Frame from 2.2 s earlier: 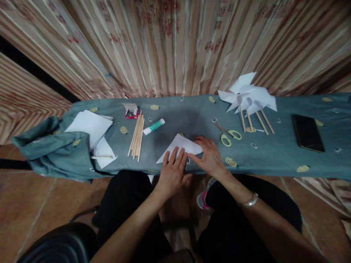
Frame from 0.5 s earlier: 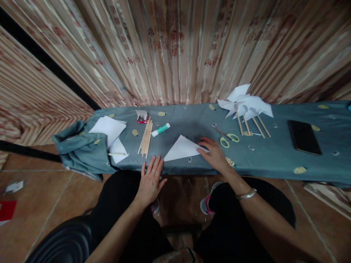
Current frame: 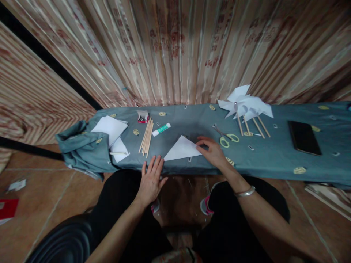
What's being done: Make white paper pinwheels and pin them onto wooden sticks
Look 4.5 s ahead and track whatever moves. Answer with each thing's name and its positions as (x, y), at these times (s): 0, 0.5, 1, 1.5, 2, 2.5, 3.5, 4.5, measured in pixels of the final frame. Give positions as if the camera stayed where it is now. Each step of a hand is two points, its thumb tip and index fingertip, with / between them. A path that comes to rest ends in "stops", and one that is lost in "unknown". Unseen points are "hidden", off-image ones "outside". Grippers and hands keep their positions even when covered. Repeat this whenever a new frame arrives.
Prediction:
white paper square: (183, 149) (183, 150) (177, 137) (171, 142) (172, 140) (163, 130) (163, 119) (167, 121)
green-handled scissors: (225, 137) (225, 137) (225, 137) (225, 137) (225, 137) (223, 136) (196, 142) (189, 149)
left hand: (164, 175)/(163, 160) (165, 175)/(164, 160) (154, 150)/(153, 142) (167, 151)/(166, 155) (162, 144)/(163, 148) (154, 135)/(155, 137) (154, 122)/(153, 125) (158, 125)/(157, 127)
right hand: (197, 147)/(196, 145) (193, 147)/(191, 144) (192, 141)/(192, 141) (187, 139)/(186, 140) (172, 141)/(173, 140) (226, 134)/(226, 133) (199, 146)/(197, 142) (188, 155)/(184, 150)

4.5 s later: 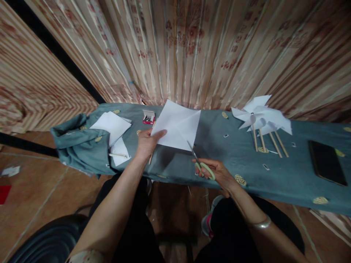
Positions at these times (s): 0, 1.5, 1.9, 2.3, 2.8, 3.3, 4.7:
white paper square: (177, 126) (179, 129) (180, 131) (182, 132) (184, 133) (185, 134) (185, 137)
left hand: (166, 131)/(165, 133) (170, 134)/(166, 136) (170, 135)/(167, 136) (172, 136)/(168, 139) (173, 138)/(170, 139) (175, 139)/(171, 140) (176, 141)/(172, 142)
right hand: (198, 170)/(192, 161) (197, 169)/(191, 162) (196, 169)/(191, 163) (196, 169)/(192, 162) (196, 169)/(192, 163) (197, 168)/(194, 163) (196, 168)/(197, 166)

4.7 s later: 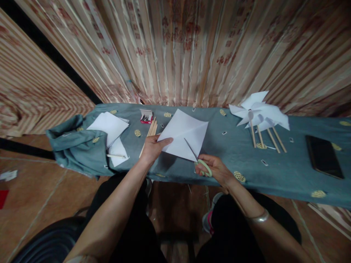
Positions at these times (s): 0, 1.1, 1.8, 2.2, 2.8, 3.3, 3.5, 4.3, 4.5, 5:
white paper square: (184, 135) (184, 135) (188, 150) (192, 154) (196, 130) (181, 132) (170, 126) (175, 126) stops
green-handled scissors: (198, 160) (199, 161) (233, 145) (218, 149) (219, 139) (204, 145) (199, 156) (192, 163) stops
left hand: (174, 140)/(171, 141) (174, 140)/(170, 140) (177, 150)/(174, 150) (184, 149)/(179, 148) (200, 158)/(194, 148) (187, 143)/(182, 136) (179, 136)/(173, 132) (181, 137)/(175, 132) stops
right hand: (195, 166)/(196, 164) (196, 166)/(196, 168) (220, 153)/(224, 141) (211, 155)/(212, 146) (208, 143)/(212, 138) (194, 151)/(197, 145) (191, 161)/(192, 156) (188, 173)/(187, 170) stops

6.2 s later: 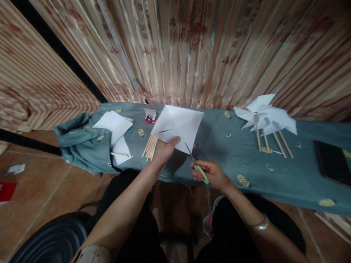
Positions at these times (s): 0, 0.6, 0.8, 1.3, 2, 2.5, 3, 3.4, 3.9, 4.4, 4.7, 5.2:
white paper square: (178, 128) (183, 130) (183, 130) (185, 131) (187, 133) (188, 133) (189, 135) (188, 134) (188, 134) (181, 130) (199, 148) (202, 139)
green-handled scissors: (196, 164) (197, 163) (197, 163) (198, 162) (199, 161) (200, 162) (200, 161) (200, 161) (200, 161) (220, 164) (241, 148) (230, 146)
left hand: (181, 137)/(176, 129) (185, 139)/(179, 130) (185, 140)/(180, 130) (186, 141)/(181, 131) (189, 144)/(184, 134) (189, 145)/(183, 135) (190, 146)/(184, 135) (190, 146)/(185, 136) (190, 146)/(184, 136) (182, 141)/(176, 130) (190, 157)/(187, 149) (188, 139)/(193, 141)
right hand: (190, 174)/(189, 169) (190, 172)/(190, 167) (191, 172)/(190, 167) (191, 172)/(190, 166) (191, 171)/(190, 165) (191, 171)/(191, 166) (191, 169)/(194, 169) (191, 169)/(193, 168) (190, 169)/(191, 167) (215, 167)/(211, 164) (240, 148)/(225, 147) (217, 149)/(217, 147)

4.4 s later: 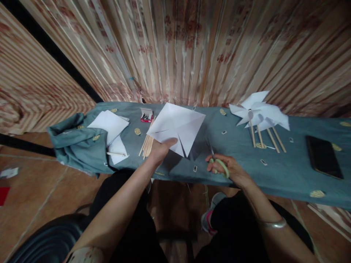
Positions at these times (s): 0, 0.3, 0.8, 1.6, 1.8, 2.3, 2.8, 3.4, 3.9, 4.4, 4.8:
white paper square: (177, 128) (195, 146) (197, 136) (175, 121) (178, 123) (179, 124) (179, 124) (178, 124) (179, 124) (181, 126) (184, 128)
green-handled scissors: (215, 160) (235, 144) (225, 143) (201, 163) (201, 162) (200, 161) stops
left hand: (178, 139)/(172, 128) (185, 154)/(183, 147) (183, 136)/(188, 139) (181, 132)/(175, 123) (184, 135)/(177, 124) (185, 136)/(176, 124) (185, 136)/(176, 123) (184, 136)/(176, 124) (185, 137)/(179, 126) (187, 138)/(181, 128) (188, 141)/(183, 130)
right hand: (210, 163)/(206, 161) (233, 144)/(220, 144) (212, 146)/(212, 144) (198, 166)/(193, 169) (197, 165)/(192, 169) (196, 164)/(192, 168) (196, 164)/(191, 169) (195, 166)/(192, 169) (193, 167)/(192, 167) stops

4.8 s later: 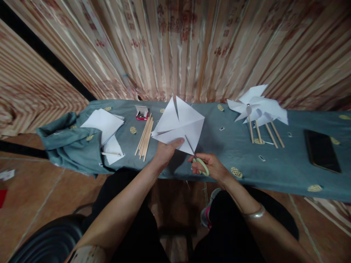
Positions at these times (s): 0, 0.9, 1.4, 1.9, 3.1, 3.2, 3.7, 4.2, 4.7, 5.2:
white paper square: (180, 126) (183, 129) (183, 129) (183, 129) (190, 144) (190, 140) (185, 138) (169, 121) (175, 125) (175, 125)
green-handled scissors: (196, 157) (197, 157) (197, 157) (197, 156) (219, 141) (219, 141) (207, 144) (195, 162) stops
left hand: (185, 139)/(180, 128) (187, 142)/(183, 134) (187, 143)/(183, 136) (187, 143)/(183, 136) (182, 147)/(183, 144) (177, 137)/(184, 139) (193, 149)/(189, 142) (179, 131)/(173, 122) (184, 136)/(179, 132) (184, 137)/(178, 134)
right hand: (189, 166)/(189, 163) (188, 165)/(190, 164) (188, 165)/(191, 164) (188, 164)/(195, 166) (207, 149)/(210, 142) (207, 147)/(210, 141) (195, 148)/(199, 146) (189, 168)/(186, 169) (187, 166)/(187, 170) (188, 166)/(187, 169)

